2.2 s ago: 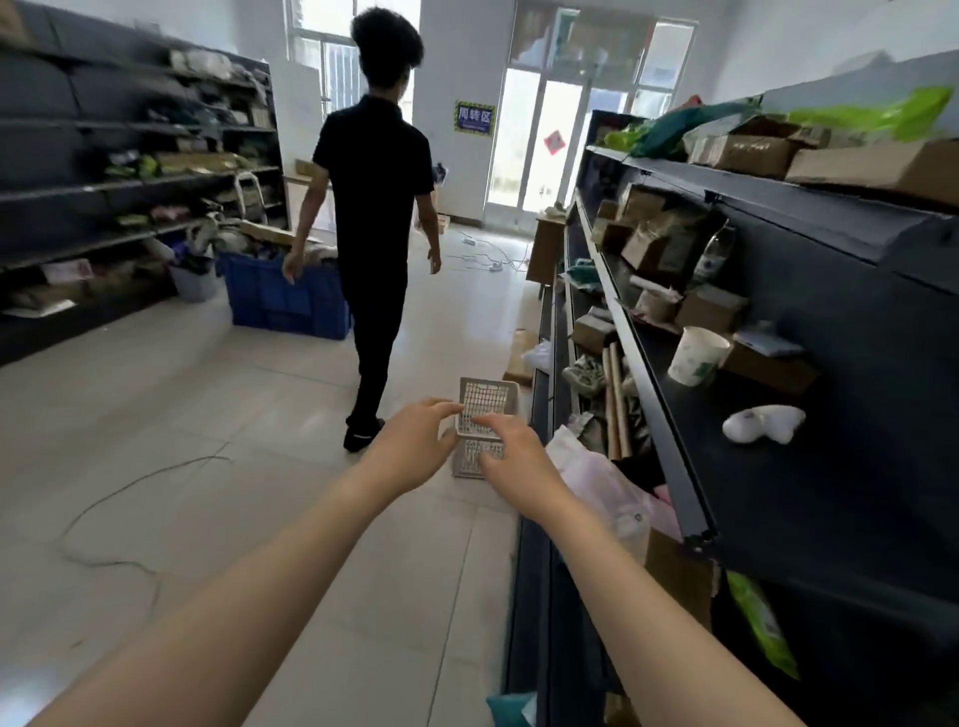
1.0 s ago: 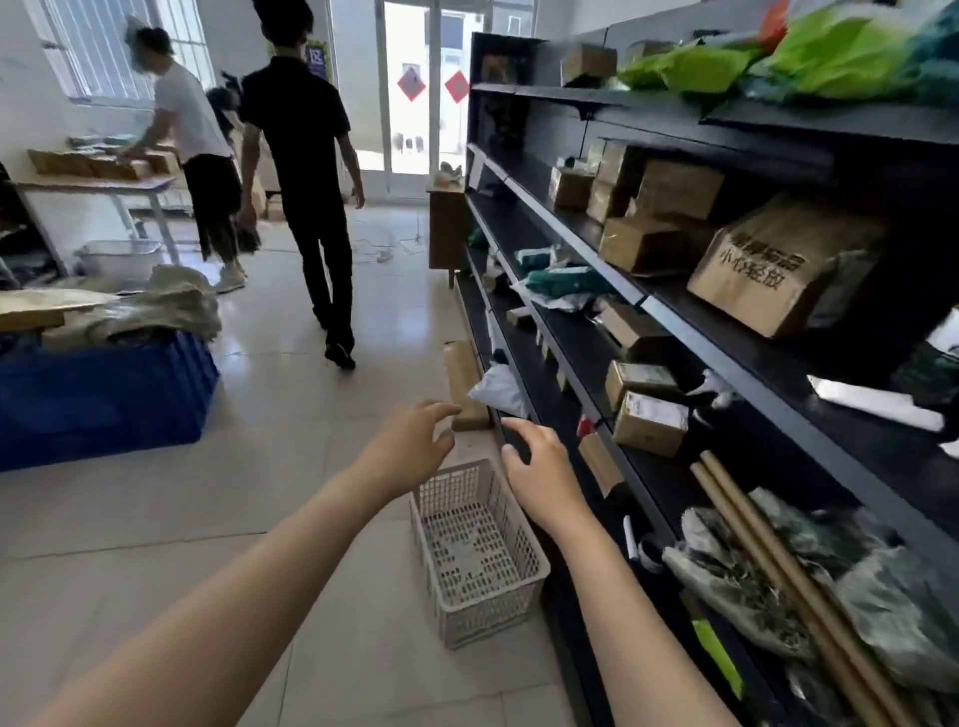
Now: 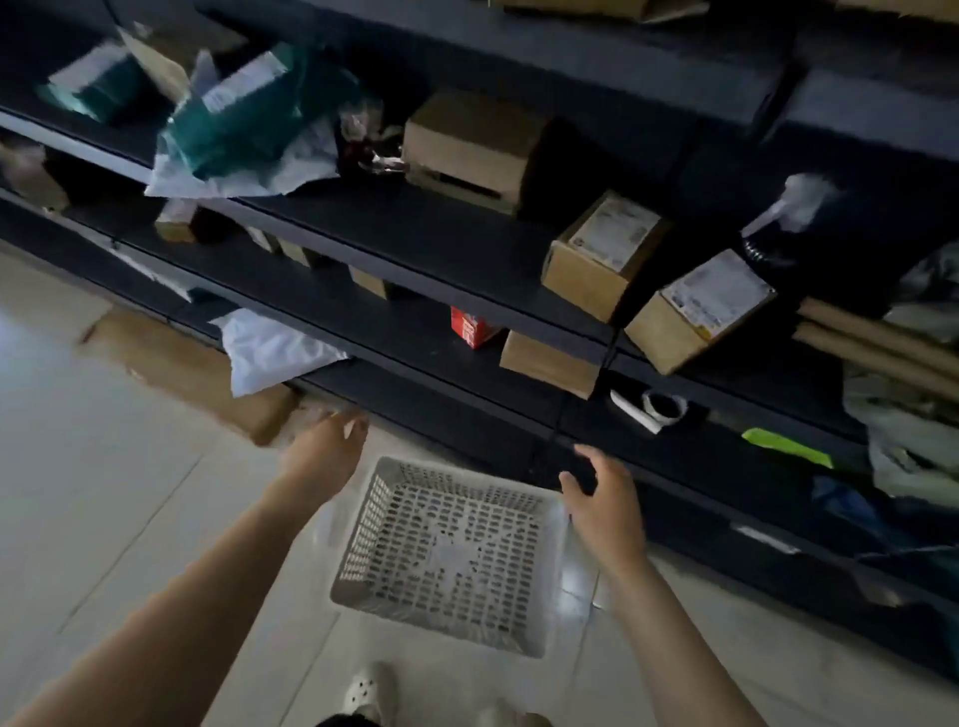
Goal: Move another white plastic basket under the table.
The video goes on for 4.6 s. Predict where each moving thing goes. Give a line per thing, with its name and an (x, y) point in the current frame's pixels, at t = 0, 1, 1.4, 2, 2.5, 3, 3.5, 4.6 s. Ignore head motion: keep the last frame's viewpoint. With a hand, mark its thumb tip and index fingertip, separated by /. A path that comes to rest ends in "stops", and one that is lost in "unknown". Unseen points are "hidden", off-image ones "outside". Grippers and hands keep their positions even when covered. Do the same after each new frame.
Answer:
white plastic basket: (453, 555) (444, 561) (464, 569) outside hidden hidden hidden outside
left hand: (361, 420)/(364, 415) (333, 500)/(331, 518) (273, 456)/(261, 484) (694, 368)/(520, 465) unknown
right hand: (563, 470)/(572, 445) (571, 584)/(567, 596) (707, 617)/(691, 631) unknown

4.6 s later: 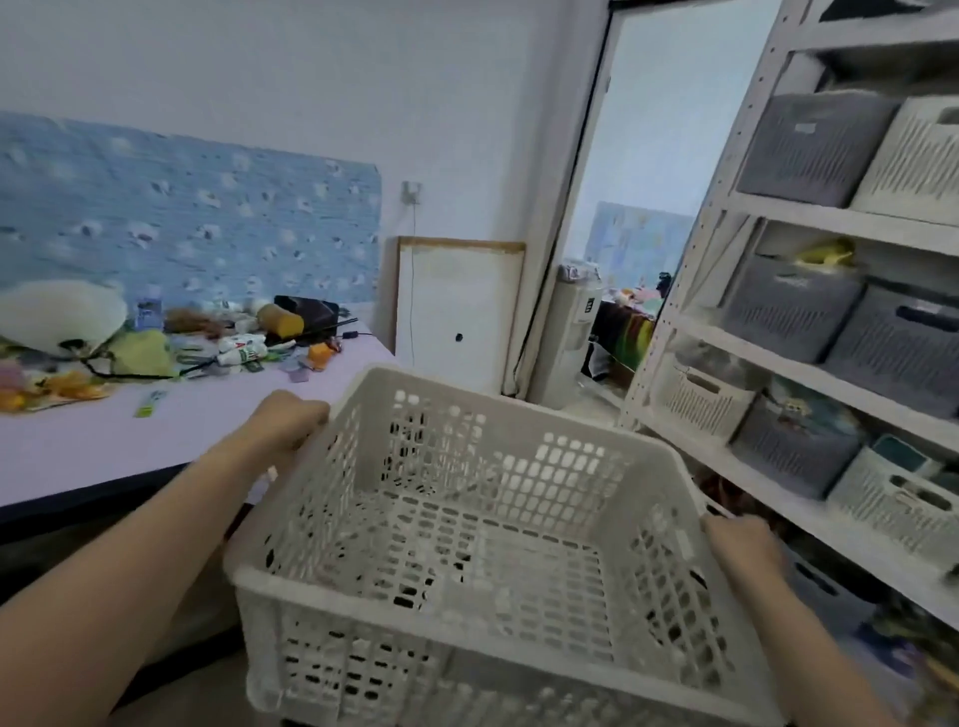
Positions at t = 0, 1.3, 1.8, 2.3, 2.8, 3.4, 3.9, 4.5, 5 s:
white plastic basket: (487, 570) (389, 406) (395, 411) (395, 410) (396, 408) (388, 417) (393, 419) (401, 417) (408, 405)
left hand: (322, 419)/(314, 429) (265, 345)/(269, 359) (275, 354)/(275, 378) (278, 387)/(272, 398) (284, 375)/(274, 365) (276, 383)/(256, 375) (287, 380)/(266, 372) (296, 398)/(278, 392) (370, 438)/(316, 436)
right hand: (703, 527)/(707, 548) (488, 333)/(488, 331) (485, 334)/(485, 342) (502, 342)/(497, 340) (503, 343)/(499, 337) (487, 347)/(484, 342) (493, 353)/(491, 348) (507, 363)/(505, 369) (514, 390)/(517, 385)

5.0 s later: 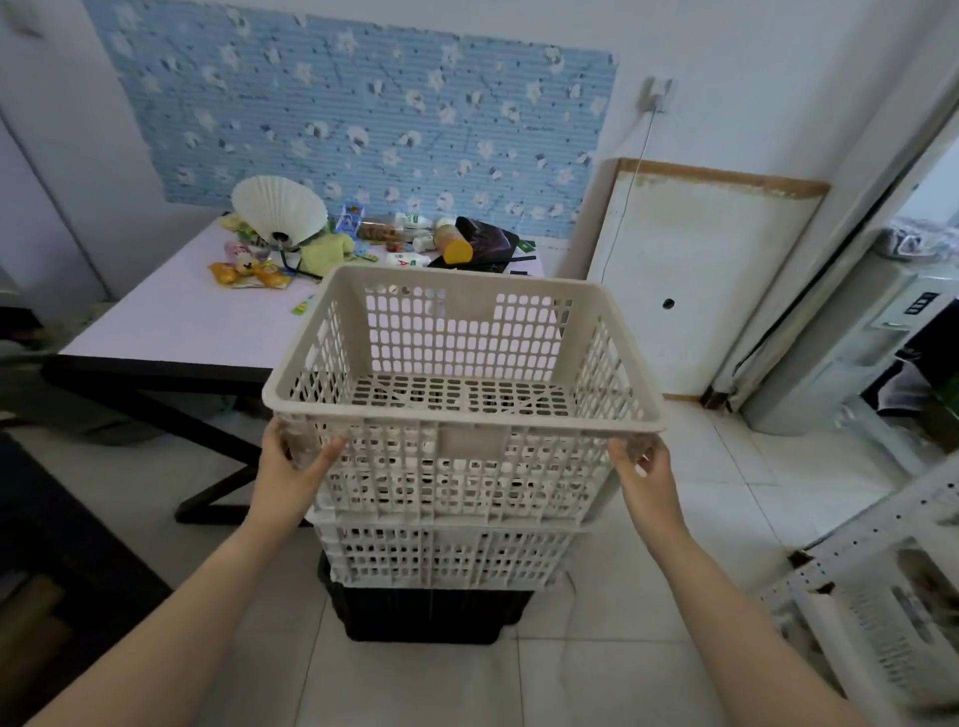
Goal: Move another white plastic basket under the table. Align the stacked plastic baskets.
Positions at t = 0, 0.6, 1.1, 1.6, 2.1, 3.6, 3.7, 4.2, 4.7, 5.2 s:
white plastic basket: (465, 397) (460, 402) (472, 372) (476, 380) (450, 375) stops
white plastic basket: (447, 552) (447, 552) (447, 552) (447, 552) (447, 552) (443, 503) (440, 499) (444, 487) (442, 475) (443, 457)
left hand: (345, 440)/(301, 410) (356, 502)/(330, 487) (334, 492)/(317, 487) (323, 511)/(313, 486) (306, 500)/(296, 465) (353, 568)/(331, 553) (350, 564)/(328, 551) (349, 564)/(333, 548) (346, 561)/(325, 546) (335, 566)/(316, 547)
right hand: (611, 437)/(633, 426) (548, 518)/(585, 507) (561, 511)/(593, 500) (567, 522)/(601, 509) (547, 507)/(578, 490) (514, 574)/(533, 563) (517, 565)/(532, 563) (514, 567)/(534, 555) (503, 580)/(522, 573) (508, 574)/(535, 562)

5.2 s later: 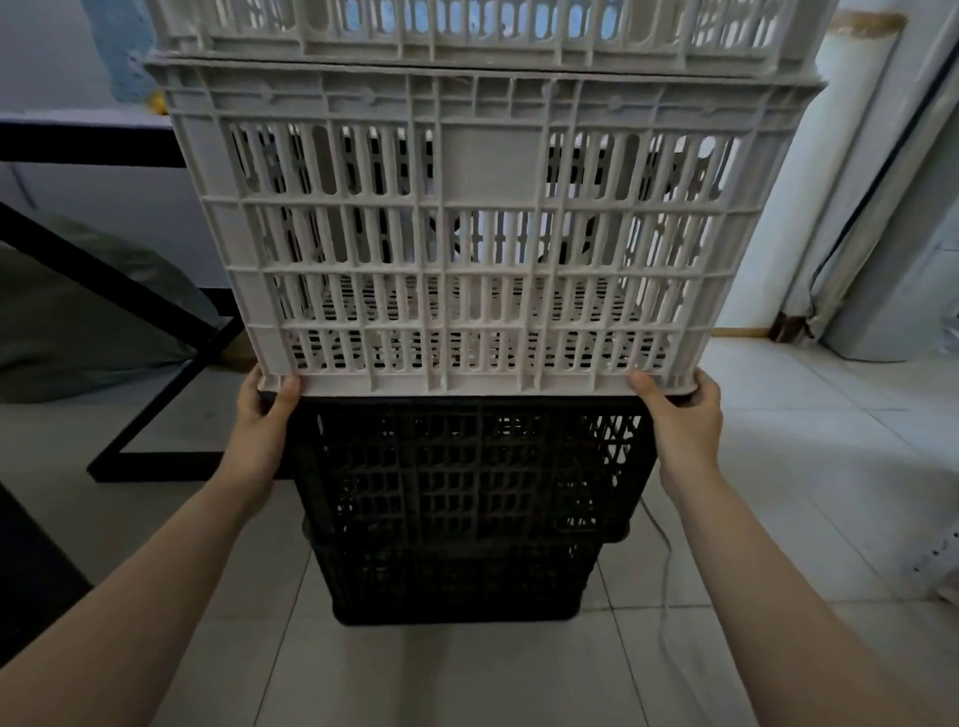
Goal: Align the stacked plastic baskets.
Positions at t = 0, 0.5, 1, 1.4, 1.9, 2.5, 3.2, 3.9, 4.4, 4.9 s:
white plastic basket: (482, 240) (469, 322) stops
left hand: (297, 373)/(266, 361) (298, 395)/(292, 375) (325, 470)/(304, 451) (339, 539)/(329, 526) (346, 539)/(324, 536) (351, 529)/(327, 528) (343, 525)/(331, 515) (340, 527)/(327, 517) (327, 546)/(324, 511) (322, 553)/(320, 512)
right hand: (632, 372)/(673, 362) (634, 386)/(681, 369) (612, 451)/(631, 432) (593, 540)/(610, 516) (593, 517)/(606, 509) (597, 516)/(608, 517) (593, 512)/(603, 516) (579, 520)/(595, 510) (601, 512)/(595, 501) (588, 542)/(594, 518)

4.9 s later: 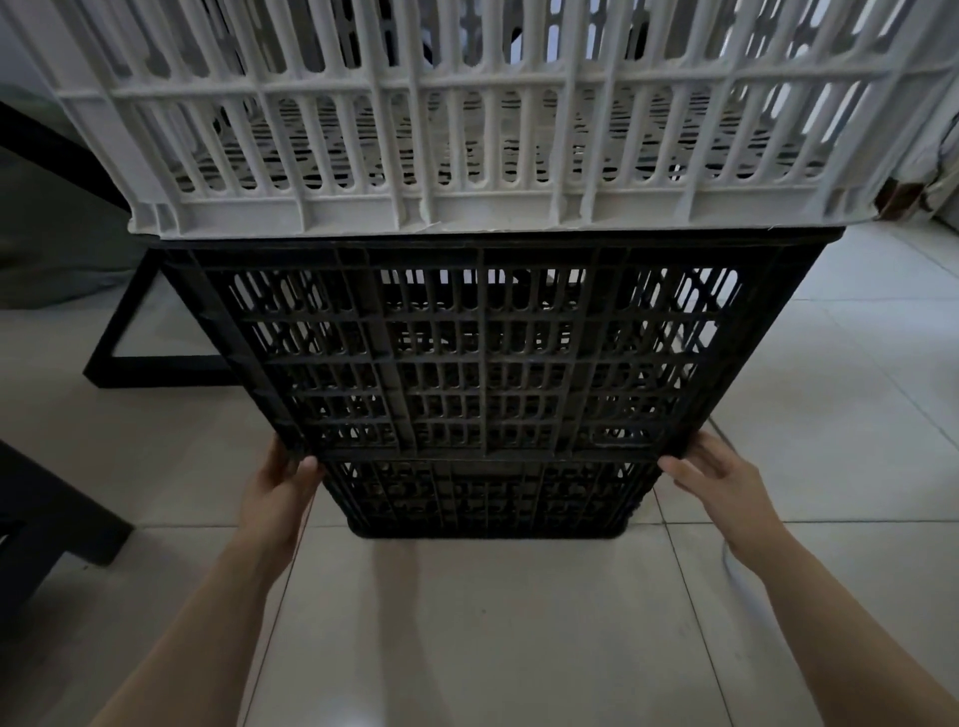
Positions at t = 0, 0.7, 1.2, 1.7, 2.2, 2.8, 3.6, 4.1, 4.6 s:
black plastic crate: (487, 354) (490, 348) (490, 349) (494, 347) (489, 346) (478, 288) (478, 288) (478, 288) hidden
left hand: (317, 467)/(311, 420) (320, 460)/(314, 423) (337, 455)/(318, 425) (334, 458)/(298, 439) (334, 456)/(299, 435) (177, 253)/(123, 224) (197, 214)/(132, 153) (153, 122)/outside unknown
right hand: (661, 457)/(664, 427) (656, 454)/(670, 432) (649, 452)/(668, 414) (649, 452)/(662, 422) (650, 447)/(665, 417) (841, 202)/(872, 158) (780, 206)/(846, 169) (714, 218)/(816, 197) outside

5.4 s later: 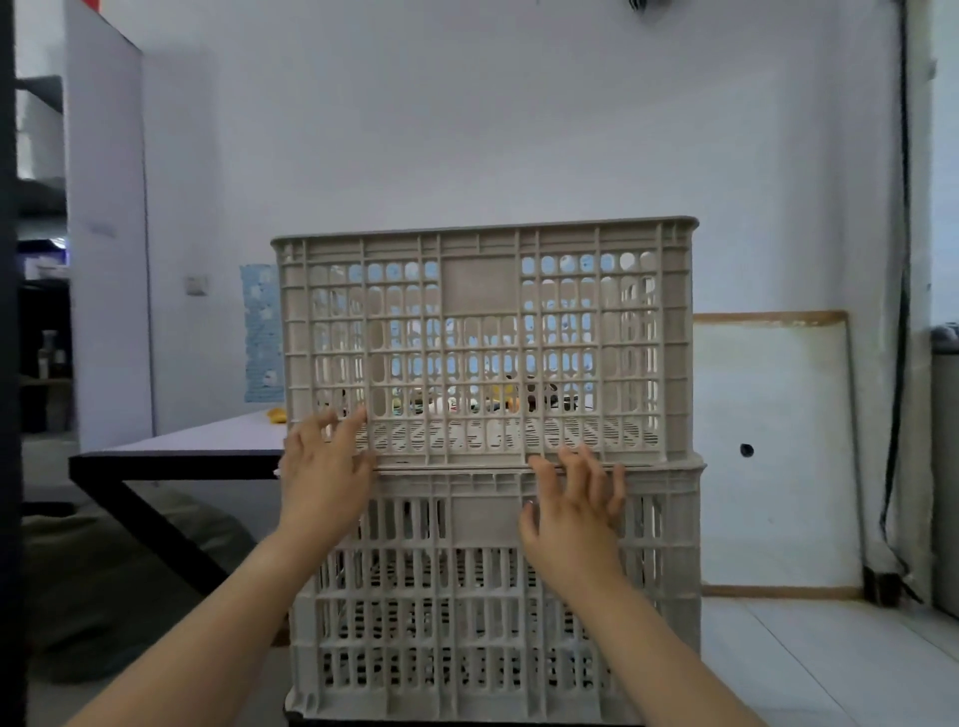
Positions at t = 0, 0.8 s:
left hand: (370, 442)/(362, 407) (458, 237)/(457, 254)
right hand: (525, 516)/(534, 472) (461, 188)/(463, 238)

